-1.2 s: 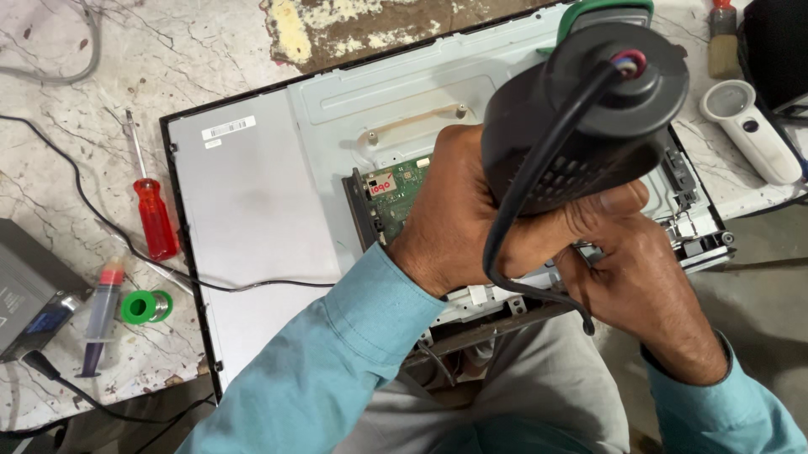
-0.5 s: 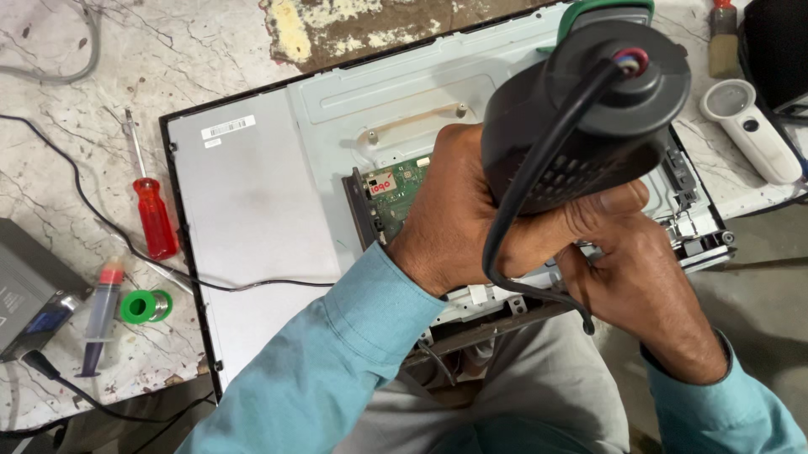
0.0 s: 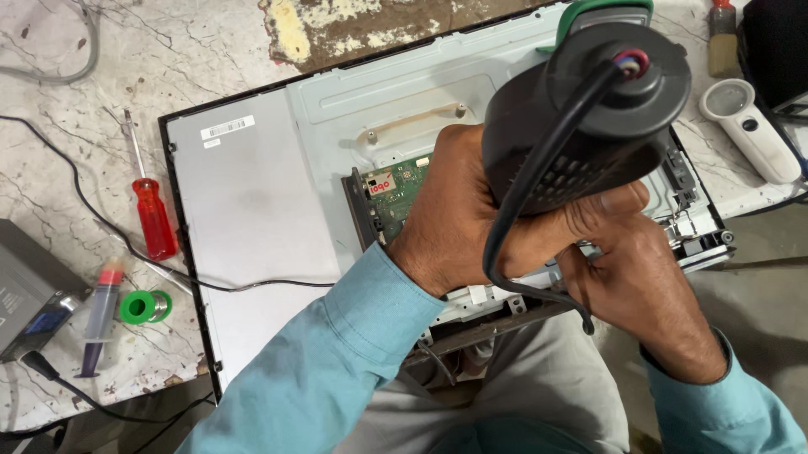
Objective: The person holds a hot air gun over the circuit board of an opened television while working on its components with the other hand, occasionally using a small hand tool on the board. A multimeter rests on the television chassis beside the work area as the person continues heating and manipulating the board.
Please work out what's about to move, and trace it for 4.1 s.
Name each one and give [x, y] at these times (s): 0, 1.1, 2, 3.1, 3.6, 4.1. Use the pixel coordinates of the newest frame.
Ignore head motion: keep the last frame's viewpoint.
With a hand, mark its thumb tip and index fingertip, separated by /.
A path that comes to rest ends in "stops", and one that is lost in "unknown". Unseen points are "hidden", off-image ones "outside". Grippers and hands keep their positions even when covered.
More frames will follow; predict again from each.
black hot air gun: [579, 124] [567, 126] [419, 148] [430, 147] [424, 149] [433, 146]
metal tweezers: hidden hidden [588, 224] [579, 205] [546, 209] [541, 219]
left hand: [624, 210]/[610, 174] [610, 209]/[601, 176] [541, 200]/[492, 199] [547, 203]/[500, 193] [544, 202]/[500, 194] [548, 205]/[506, 193]
right hand: [560, 238]/[554, 207] [558, 238]/[552, 216] [564, 242]/[561, 201] [550, 224]/[565, 205] [524, 233]/[541, 208] [523, 241]/[531, 226]

